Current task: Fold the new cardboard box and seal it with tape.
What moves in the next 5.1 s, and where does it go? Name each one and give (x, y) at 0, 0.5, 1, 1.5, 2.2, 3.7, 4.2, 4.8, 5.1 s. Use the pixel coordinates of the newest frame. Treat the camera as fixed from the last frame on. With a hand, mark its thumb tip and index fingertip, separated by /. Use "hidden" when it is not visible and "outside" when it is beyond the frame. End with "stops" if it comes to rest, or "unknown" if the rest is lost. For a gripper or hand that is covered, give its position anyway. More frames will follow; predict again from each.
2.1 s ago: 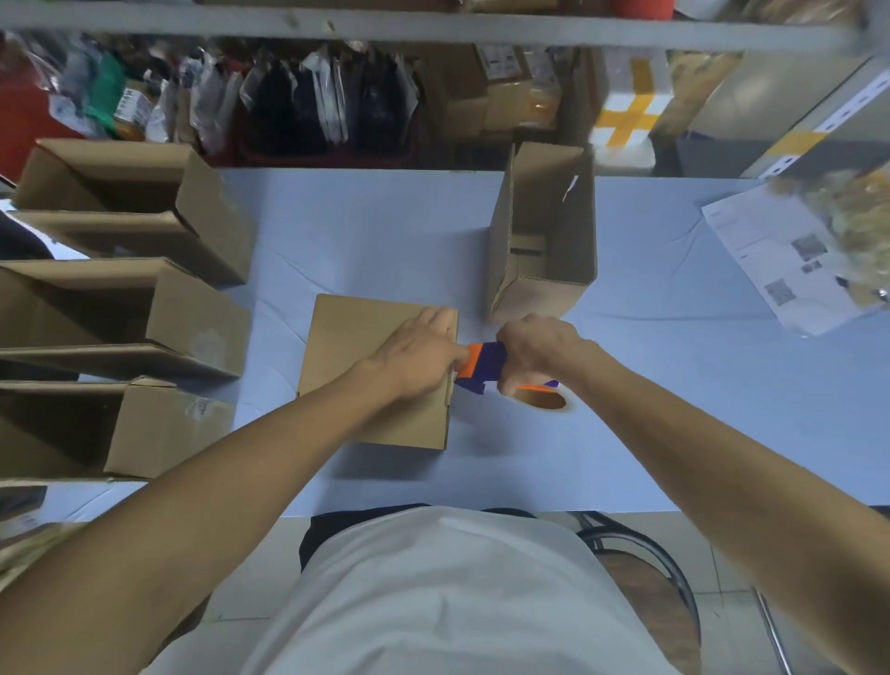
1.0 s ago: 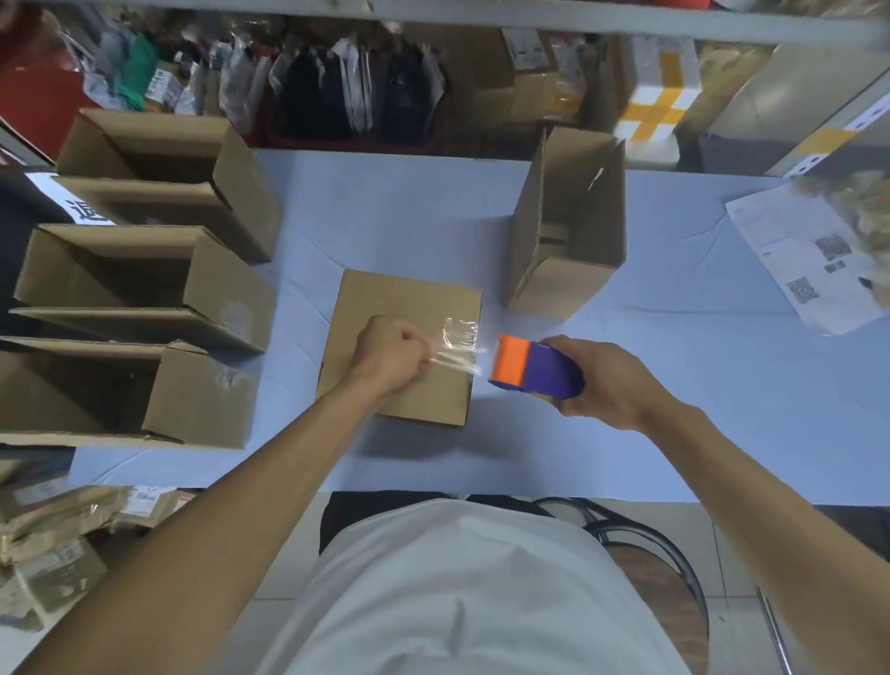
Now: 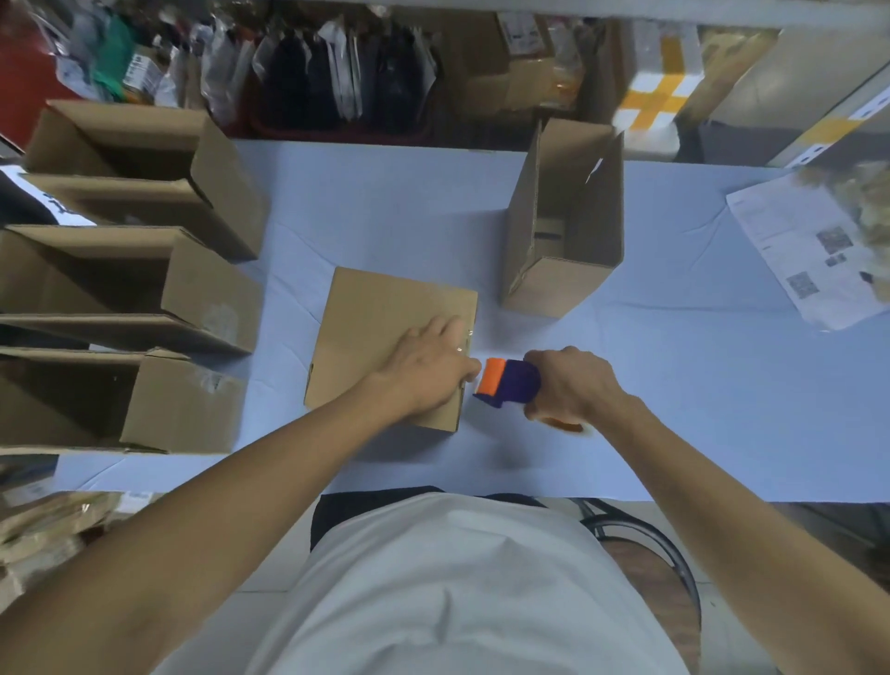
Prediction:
brown cardboard box: (392, 349) (393, 349) (393, 349) (393, 349) (397, 346) (388, 348) (385, 345) (388, 323) (370, 309)
orange and blue tape dispenser: (520, 385) (523, 368) (551, 376) (520, 377) (526, 387) (533, 385) stops
left hand: (463, 367)/(472, 367) (463, 361)/(466, 364) (432, 357)/(439, 367) (454, 365)/(454, 373) (434, 356)/(390, 350) (368, 336)/(369, 340) (346, 306)/(344, 309) (354, 281)/(349, 279) (359, 253)/(362, 249)
right hand: (529, 411)/(528, 377) (523, 406)/(522, 353) (557, 412)/(548, 362) (532, 417)/(519, 359) (545, 420)/(534, 379) (400, 341)/(392, 311) (377, 296)/(376, 294) (370, 276)/(369, 278) (362, 362)/(370, 253)

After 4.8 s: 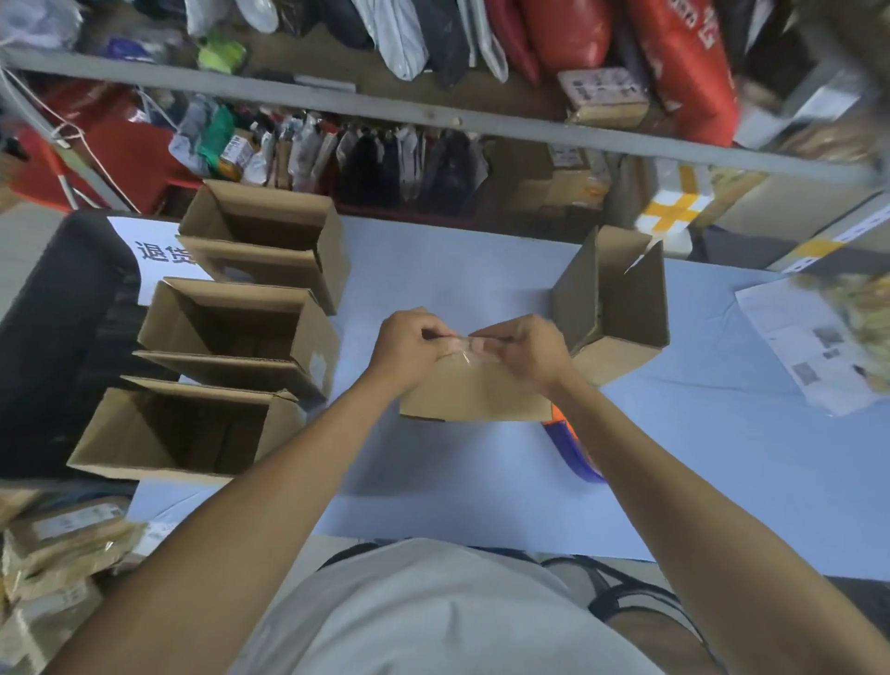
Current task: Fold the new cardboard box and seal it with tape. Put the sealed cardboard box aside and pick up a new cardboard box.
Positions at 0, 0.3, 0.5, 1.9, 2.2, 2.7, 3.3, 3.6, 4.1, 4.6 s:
brown cardboard box: (476, 381) (458, 367) (478, 343) (440, 273) stops
brown cardboard box: (612, 303) (612, 303) (612, 303) (612, 303) (602, 306) (616, 306) (593, 353) (520, 395) (424, 420) (428, 405)
left hand: (456, 345)/(457, 342) (464, 322)/(462, 318) (413, 294)/(386, 282) (393, 285)/(397, 220) (520, 307)/(533, 252) (584, 340)/(614, 272) (561, 394)/(600, 329) (514, 432)/(518, 343) (453, 480)/(438, 404) (451, 452)/(420, 377)
right hand: (472, 341)/(468, 343) (459, 414)/(470, 322) (482, 345)/(524, 293) (486, 299)/(513, 253) (604, 309)/(639, 289) (648, 327)/(660, 334) (592, 358)/(669, 330) (554, 385)/(606, 349) (459, 477)/(518, 430) (481, 449)/(501, 394)

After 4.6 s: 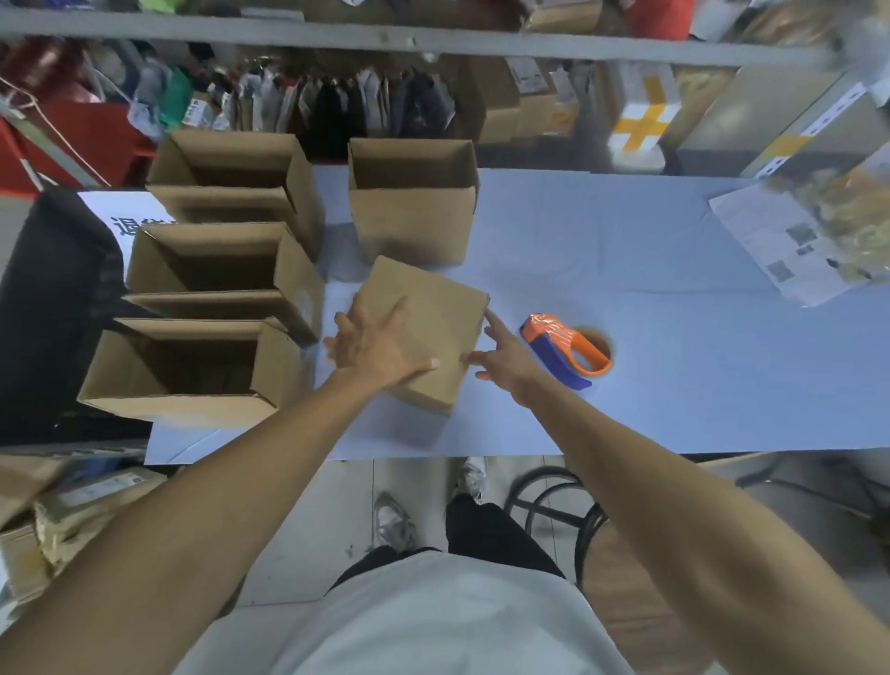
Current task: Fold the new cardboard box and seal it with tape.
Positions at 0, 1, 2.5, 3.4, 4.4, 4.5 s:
brown cardboard box: (416, 331) (477, 369) (430, 341) stops
orange and blue tape dispenser: (567, 349) (567, 349) (567, 349) (556, 317) (534, 327) (532, 327)
left hand: (439, 362)/(403, 299) (461, 313)/(456, 307) (497, 340)/(480, 306) (498, 314)/(502, 301) (487, 319)/(497, 311) (484, 316)/(494, 310)
right hand: (468, 359)/(483, 309) (483, 314)/(474, 305) (499, 319)/(489, 328) (562, 325)/(566, 288) (539, 354)/(540, 307) (541, 353)/(534, 302)

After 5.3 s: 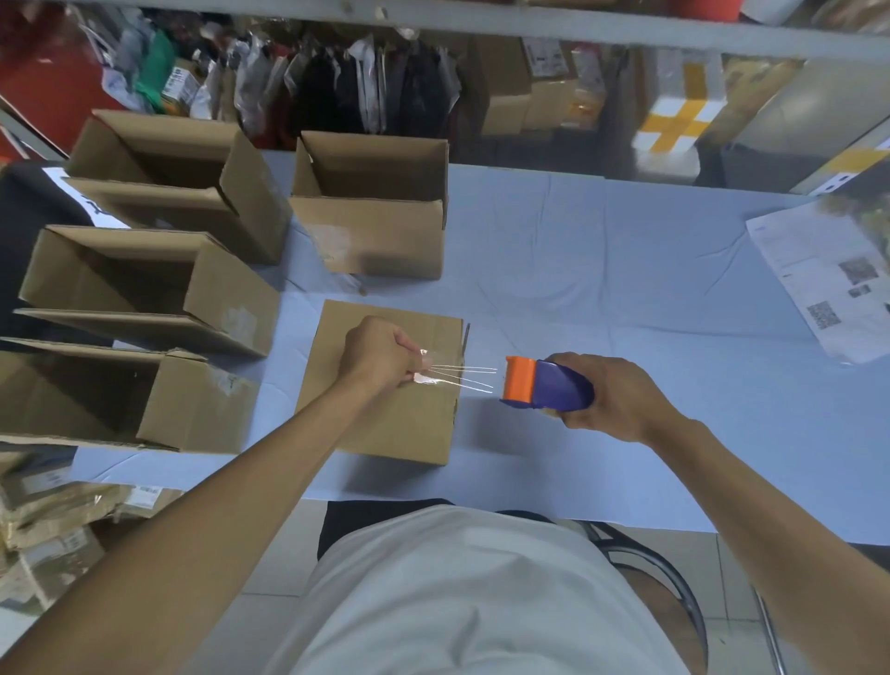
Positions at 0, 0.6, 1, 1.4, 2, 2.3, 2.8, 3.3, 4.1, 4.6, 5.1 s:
brown cardboard box: (382, 381) (380, 379) (380, 381) (376, 383) (376, 383) (376, 384) (375, 383) (371, 388) (389, 420) (389, 426) (392, 429)
orange and blue tape dispenser: (547, 385) (507, 390) (516, 413) (499, 410) (502, 434) (496, 437) (513, 417) (441, 467) stops
left hand: (430, 363)/(419, 358) (430, 373)/(472, 362) (460, 379)/(461, 375) (456, 370)/(461, 384) (419, 394)/(412, 400) (416, 391)/(379, 381) (454, 419)/(442, 405) (442, 425)/(435, 413) (366, 367)/(366, 370) (369, 370)/(355, 388) (374, 366)/(361, 385)
right hand: (556, 418)/(544, 367) (507, 409)/(510, 381) (525, 429)/(528, 394) (524, 434)/(526, 379) (544, 447)/(532, 393) (531, 455)/(519, 407) (512, 430)/(531, 400) (487, 398)/(469, 362) (399, 356)/(385, 366) (388, 381)/(399, 377) (396, 370)/(396, 379)

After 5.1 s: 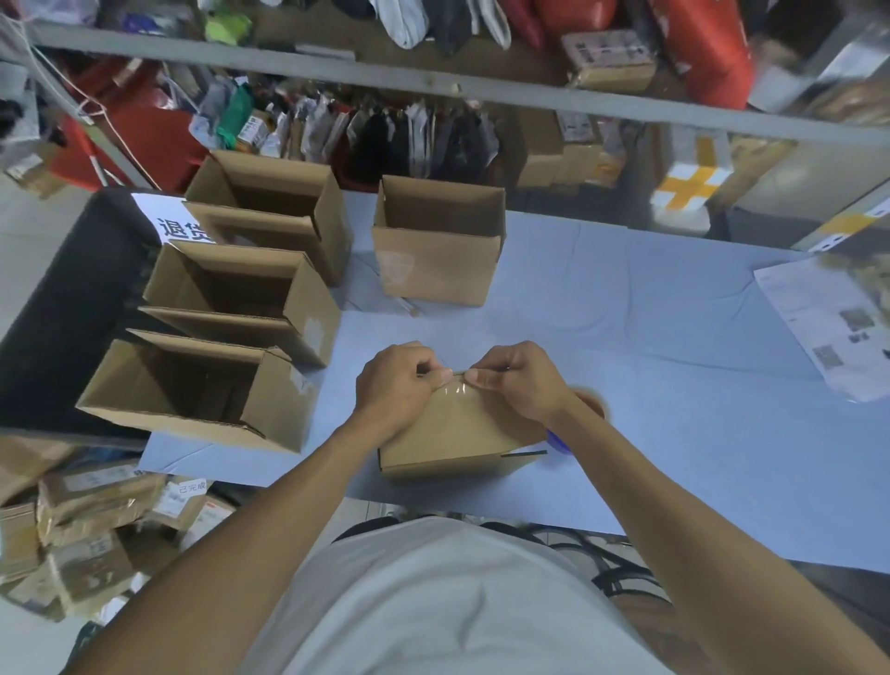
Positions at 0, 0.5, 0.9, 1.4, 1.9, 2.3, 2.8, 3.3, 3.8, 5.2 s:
brown cardboard box: (460, 425) (461, 420) (464, 379) (450, 338) (458, 378) stops
orange and blue tape dispenser: (576, 423) (576, 423) (576, 423) (576, 423) (576, 423) (572, 393) (641, 374) (637, 369) (672, 353) (641, 372)
left hand: (445, 369)/(436, 384) (448, 369)/(438, 373) (468, 344)/(456, 326) (462, 340)/(420, 275) (429, 380)/(402, 354) (497, 421)/(499, 370) (541, 366)/(549, 371) (540, 367)/(556, 377) (535, 378)/(546, 376) (526, 372)/(531, 361)
right hand: (466, 373)/(468, 380) (468, 366)/(475, 373) (479, 330)/(480, 325) (525, 328)/(546, 308) (488, 399)/(511, 363) (556, 432)/(555, 392) (589, 416)/(603, 387) (584, 421)/(591, 379) (590, 413)/(597, 369) (581, 429)/(593, 403)

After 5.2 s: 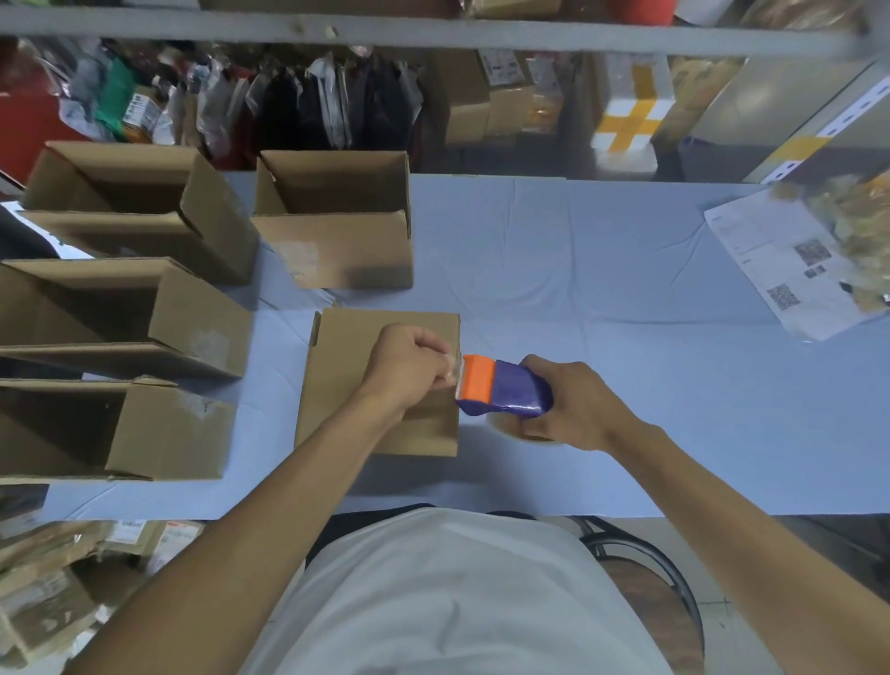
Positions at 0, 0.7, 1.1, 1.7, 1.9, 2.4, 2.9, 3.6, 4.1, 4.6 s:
orange and blue tape dispenser: (505, 391) (507, 380) (527, 359) (500, 357) (503, 361) (527, 385) (497, 374) (499, 384) (518, 381) (498, 383)
left hand: (442, 366)/(446, 354) (421, 371)/(427, 358) (418, 356)/(425, 350) (446, 350)/(446, 362) (445, 361)/(456, 362) (452, 370)/(451, 373) (464, 340)/(471, 358) (417, 375)/(414, 384) (423, 373)/(405, 389) (429, 376)/(460, 364)
right hand: (509, 423)/(521, 391) (511, 416)/(524, 382) (547, 392)/(545, 359) (516, 387)/(522, 361) (510, 374)/(516, 352) (542, 404)/(557, 385) (514, 404)/(517, 359) (514, 417)/(514, 375) (532, 417)/(536, 382) (515, 413)/(523, 386)

